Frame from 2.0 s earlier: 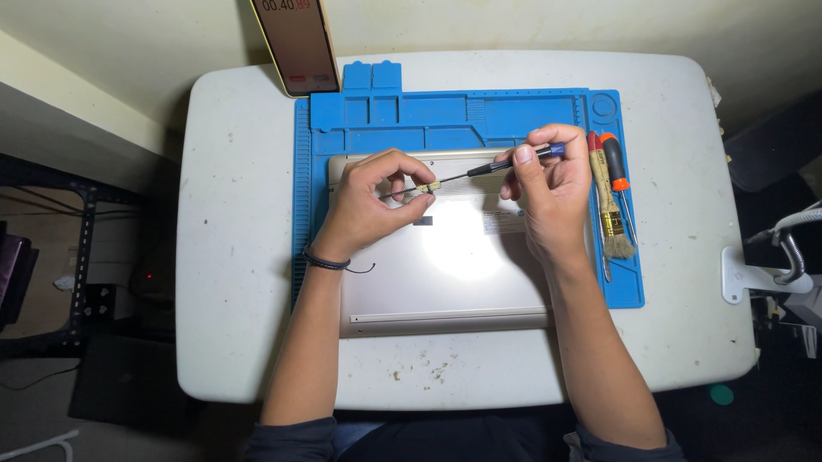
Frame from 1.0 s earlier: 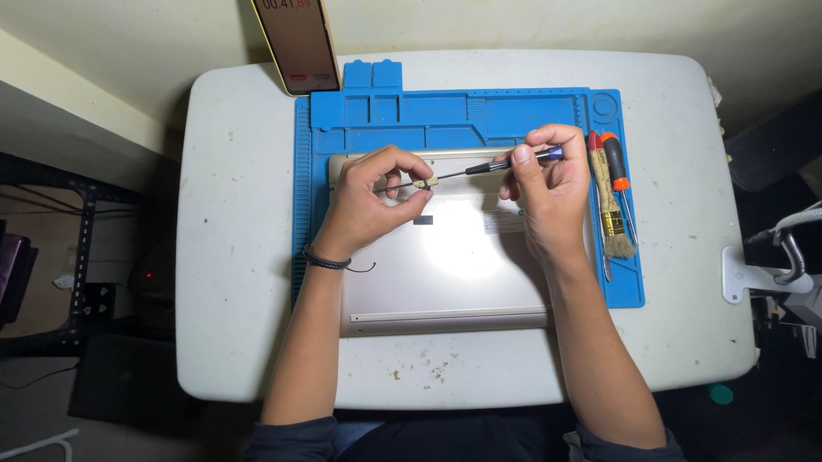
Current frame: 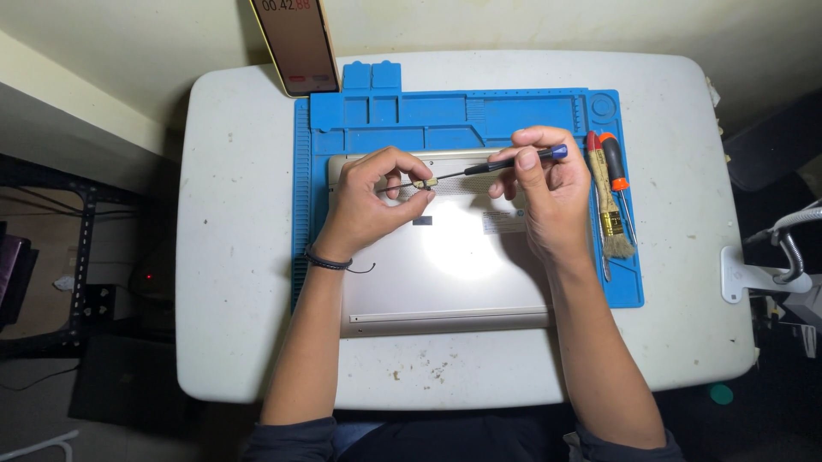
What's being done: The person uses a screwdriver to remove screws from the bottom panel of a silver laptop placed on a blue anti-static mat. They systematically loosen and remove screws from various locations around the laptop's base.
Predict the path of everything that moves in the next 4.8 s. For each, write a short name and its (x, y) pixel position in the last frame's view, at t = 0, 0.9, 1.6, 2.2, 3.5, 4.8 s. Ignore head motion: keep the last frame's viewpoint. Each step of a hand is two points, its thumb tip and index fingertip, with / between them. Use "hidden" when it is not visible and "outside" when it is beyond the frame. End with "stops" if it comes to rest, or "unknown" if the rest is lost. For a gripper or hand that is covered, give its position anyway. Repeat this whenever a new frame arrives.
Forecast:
silver laptop: (456, 241) (456, 241) (467, 248) (467, 248) (462, 223) (455, 219)
thin black and blue precision screwdriver: (475, 171) (656, 247) (588, 204) (567, 196) (561, 167) (668, 274)
left hand: (429, 193)/(430, 177) (440, 202)/(437, 186) (374, 172)/(366, 170) (370, 178)/(348, 165) (339, 156)/(345, 165) (372, 170)/(365, 165)
right hand: (524, 149)/(525, 136) (719, 222)/(720, 185) (655, 159)/(662, 139) (633, 152)/(640, 135) (626, 120)/(631, 107) (779, 269)/(778, 245)

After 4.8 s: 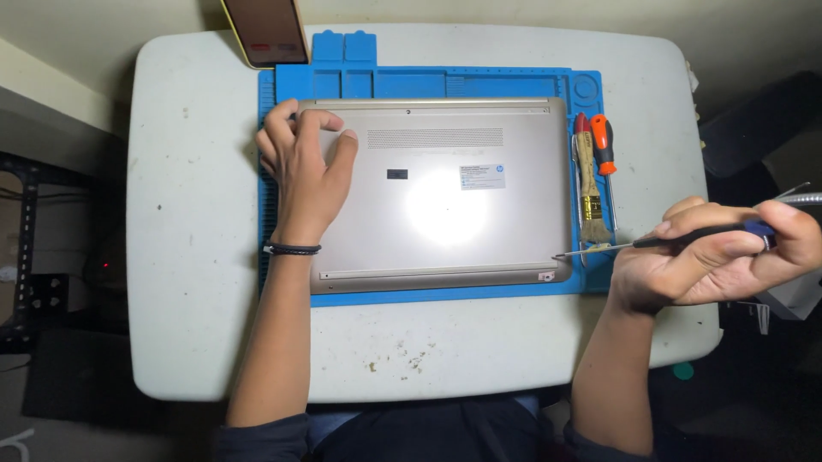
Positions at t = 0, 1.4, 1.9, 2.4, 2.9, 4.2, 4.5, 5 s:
thin black and blue precision screwdriver: (649, 243) (538, 168) (440, 270) (366, 320) (324, 328) (330, 317) (311, 328) (306, 327)
left hand: (347, 139)/(339, 134) (317, 139)/(320, 174) (314, 138)/(322, 166) stops
right hand: (758, 234)/(757, 211) (616, 147)/(601, 139) (544, 285)/(548, 256) (418, 378)/(419, 340) (354, 372)/(360, 361) (390, 336)/(384, 343) (341, 356)/(337, 364) (363, 359)/(350, 361)

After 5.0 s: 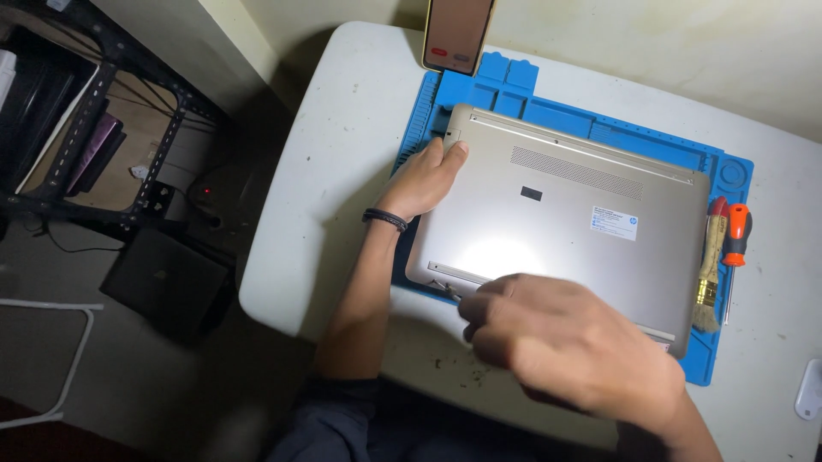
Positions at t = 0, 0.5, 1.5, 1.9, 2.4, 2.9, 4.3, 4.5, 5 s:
silver laptop: (564, 226) (569, 225) (567, 225) (576, 227) (587, 222) (593, 221) (604, 215) stops
thin black and blue precision screwdriver: (456, 296) (810, 202) hidden hidden hidden hidden hidden hidden hidden
orange and black screwdriver: (733, 258) (733, 258) (733, 258) (733, 258) (733, 258) (762, 233) (574, 248) (570, 263) (555, 280)
left hand: (463, 141)/(453, 168) (471, 141)/(446, 135) (466, 134)/(465, 148) (461, 136)/(462, 140) (482, 146)/(492, 149) (486, 145)/(494, 149) (475, 144)/(498, 145) (476, 144)/(501, 142) (473, 146)/(491, 132)
right hand: (504, 341)/(484, 340) outside (743, 282)/(721, 266) (742, 260)/(741, 246) (770, 260)/(762, 239) (759, 242)/(783, 237) (589, 253)/(608, 223) (581, 275)/(604, 245) (561, 299)/(589, 264)

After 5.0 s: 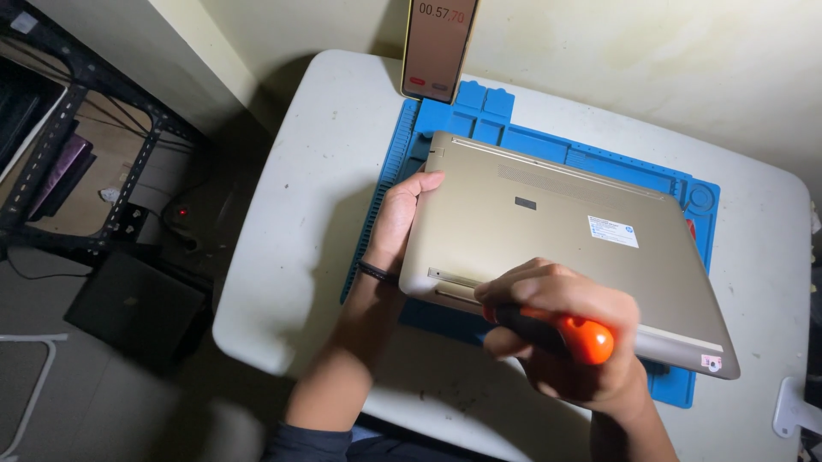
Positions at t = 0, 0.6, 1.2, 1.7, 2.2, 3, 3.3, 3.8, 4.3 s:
orange and black screwdriver: (511, 316) (492, 339) (467, 297) (459, 297) (457, 295) (441, 290) (419, 298) (436, 293) (423, 297)
left hand: (439, 177)/(457, 162) (435, 174)/(451, 159) (434, 175)/(446, 158) stops
right hand: (513, 339)/(537, 304) (477, 366)/(494, 379) (519, 303)/(495, 324) (491, 309)/(464, 316) (486, 294)/(477, 302) (517, 298)/(484, 312) (476, 301)/(459, 305) (491, 296)/(479, 292) (475, 321)/(461, 300)

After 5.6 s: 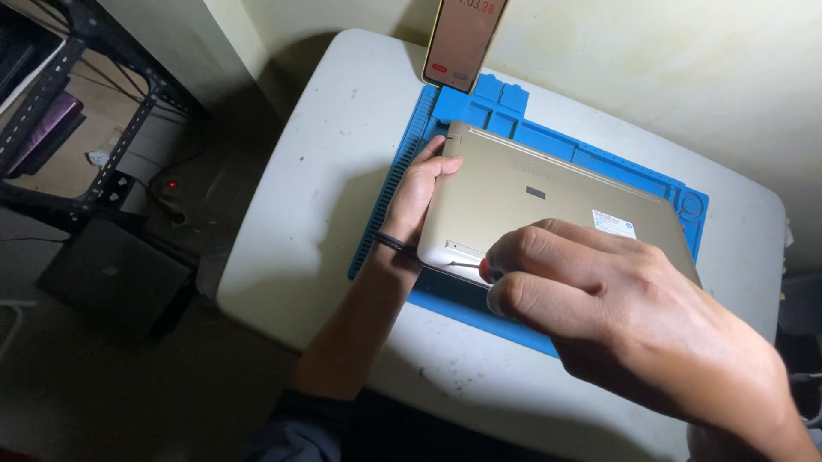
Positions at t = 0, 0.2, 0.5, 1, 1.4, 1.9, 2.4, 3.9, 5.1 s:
orange and black screwdriver: (491, 269) (479, 271) (481, 266) (493, 268) (491, 275) (489, 267) (461, 268) (494, 275) (483, 268)
right hand: (532, 288)/(512, 309) (548, 291)/(502, 319) (518, 275)/(496, 281) (508, 298)/(503, 272) (539, 298)/(482, 307) (514, 287)/(497, 274) (523, 281)/(476, 271) (539, 298)/(482, 323) (532, 292)/(491, 300)

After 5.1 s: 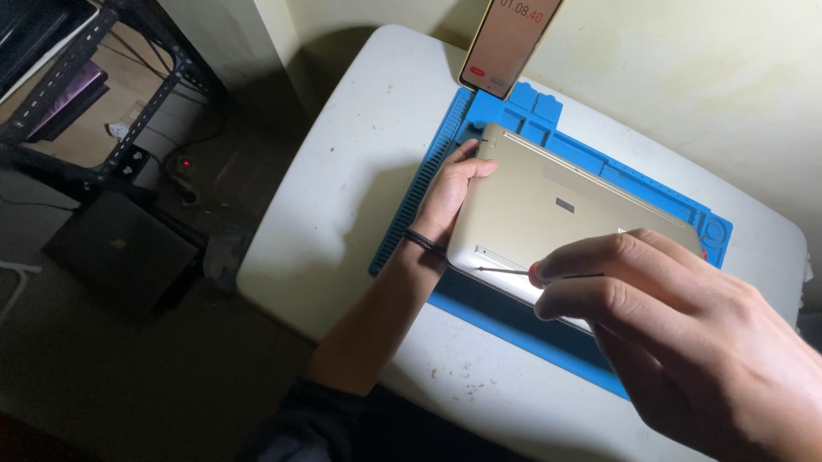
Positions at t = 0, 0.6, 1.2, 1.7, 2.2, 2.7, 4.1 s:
orange and black screwdriver: (538, 273) (524, 276) (521, 285) (539, 275) (541, 263) (544, 266) (579, 240)
right hand: (589, 301)/(544, 306) (550, 311)/(522, 291) (559, 329)/(530, 325) (560, 313)/(539, 300) (569, 272)/(548, 257) (554, 273)/(558, 261) (615, 247)/(615, 247)

